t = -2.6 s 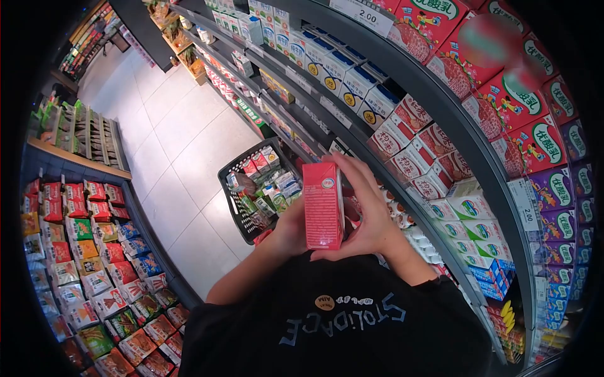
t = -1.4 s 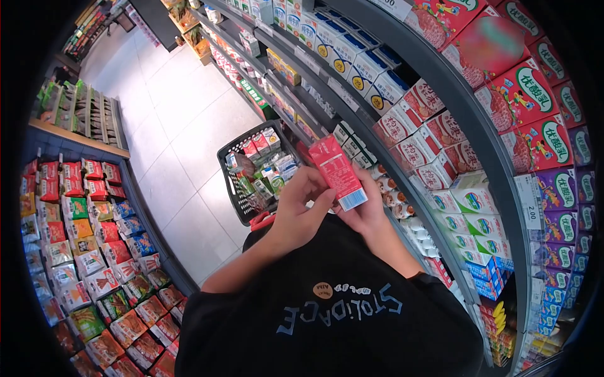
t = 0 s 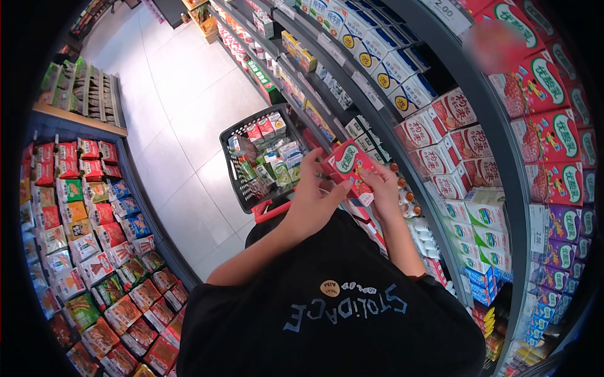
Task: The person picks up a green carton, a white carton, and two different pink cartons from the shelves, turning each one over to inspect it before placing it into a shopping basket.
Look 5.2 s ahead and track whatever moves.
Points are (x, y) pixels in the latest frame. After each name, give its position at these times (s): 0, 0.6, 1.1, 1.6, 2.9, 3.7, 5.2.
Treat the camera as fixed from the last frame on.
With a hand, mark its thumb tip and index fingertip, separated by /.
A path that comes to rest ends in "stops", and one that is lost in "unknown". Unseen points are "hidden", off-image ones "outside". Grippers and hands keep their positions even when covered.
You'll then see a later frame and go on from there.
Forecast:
pink yogurt drink carton: (352, 172) (290, 171) (235, 153) stops
black shopping basket with red handle: (265, 160) (265, 160) (261, 152) (265, 148) (267, 150) (273, 161) (272, 163)
left hand: (347, 186)/(325, 156) (286, 176)/(285, 166) (240, 163)/(234, 156) (239, 151)/(237, 152) (271, 191)/(265, 189) (292, 201)/(286, 203) (296, 214)/(285, 205)
right hand: (361, 170)/(356, 155) (293, 173)/(290, 151) (283, 186)/(290, 185) (286, 184)/(291, 185) (287, 180)/(293, 184) (309, 217)/(305, 193) (306, 209)/(304, 200)

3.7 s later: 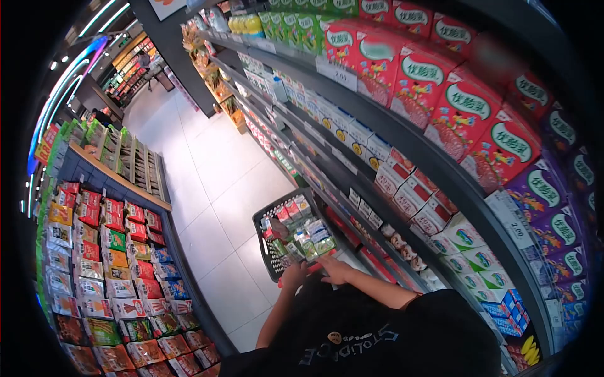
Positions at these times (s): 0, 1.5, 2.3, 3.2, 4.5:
left hand: (306, 266)/(302, 269) (311, 277)/(303, 271) (310, 275)/(303, 273) (304, 266)/(298, 266) (298, 268)/(291, 263)
right hand: (322, 278)/(317, 258) (320, 273)/(319, 266) (305, 271)/(312, 262) (300, 267)/(315, 257) (353, 59)/(393, 18)

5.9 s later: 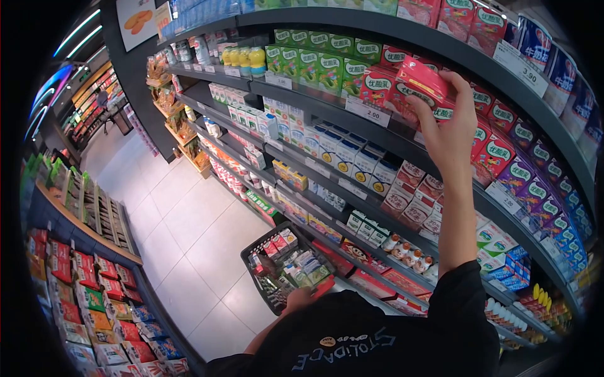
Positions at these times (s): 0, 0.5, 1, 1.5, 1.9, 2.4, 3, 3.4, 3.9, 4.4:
pink yogurt drink carton: (422, 85) (357, 217) (352, 243) (338, 246) (338, 252) (345, 252) (348, 254) (346, 252) (328, 260) (306, 277)
left hand: (318, 297)/(308, 295) (316, 296)/(309, 295) (326, 266)/(326, 263) (332, 246)/(333, 238) (322, 240)/(348, 237) (327, 242)/(354, 240) (333, 250)/(350, 246) (355, 252)/(345, 244) (333, 259)/(318, 255) (307, 273)/(295, 274)
right hand: (412, 98)/(440, 74) (369, 187)/(343, 182) (352, 211)/(334, 213) (339, 214)/(330, 214) (344, 212)/(333, 218) (349, 215)/(340, 220) (350, 222)/(342, 227) (345, 234)/(337, 228) (331, 261)/(320, 243) (302, 273)/(296, 256)

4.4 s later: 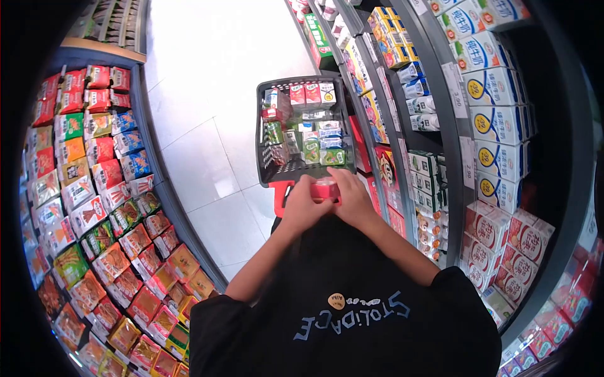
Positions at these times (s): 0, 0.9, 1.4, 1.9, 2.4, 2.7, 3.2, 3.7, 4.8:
pink yogurt drink carton: (325, 190) (294, 161) (295, 156) (295, 149) (294, 149) stops
black shopping basket with red handle: (305, 132) (304, 124) (305, 123) (306, 121) (308, 118) (310, 120) (311, 132) (312, 136) (324, 158)
left hand: (331, 198)/(314, 185) (299, 162)/(291, 153) (300, 152)/(290, 146) (297, 127)/(291, 125) (297, 145)/(291, 134) (291, 156)/(287, 148) (300, 180)/(296, 180) (294, 191)/(293, 189) (314, 197)/(310, 191)
right hand: (325, 198)/(332, 171) (315, 198)/(325, 198) (316, 198)/(325, 199) (317, 198)/(325, 197) (317, 196)/(326, 198) (319, 197)/(327, 200) (318, 203)/(327, 205) (313, 211)/(325, 207) (317, 228)/(329, 216)

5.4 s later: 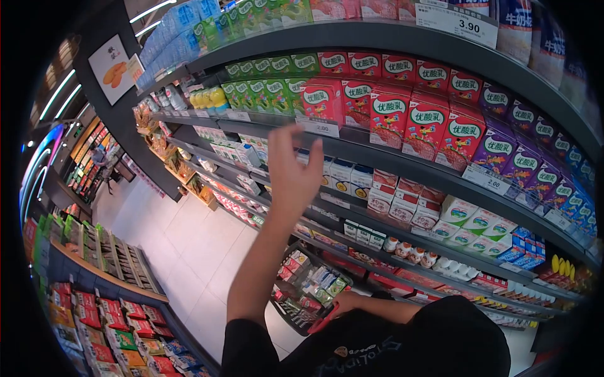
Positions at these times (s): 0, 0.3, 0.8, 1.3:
pink yogurt drink carton: (319, 104) (322, 100) (317, 97) (291, 181)
left hand: (318, 144)/(301, 128) (333, 95)/(304, 80) (311, 82)/(289, 84) (248, 173)/(247, 160)
right hand: (332, 319)/(339, 307) (332, 315)/(339, 307) (331, 314)/(337, 308) (322, 302)/(323, 296)

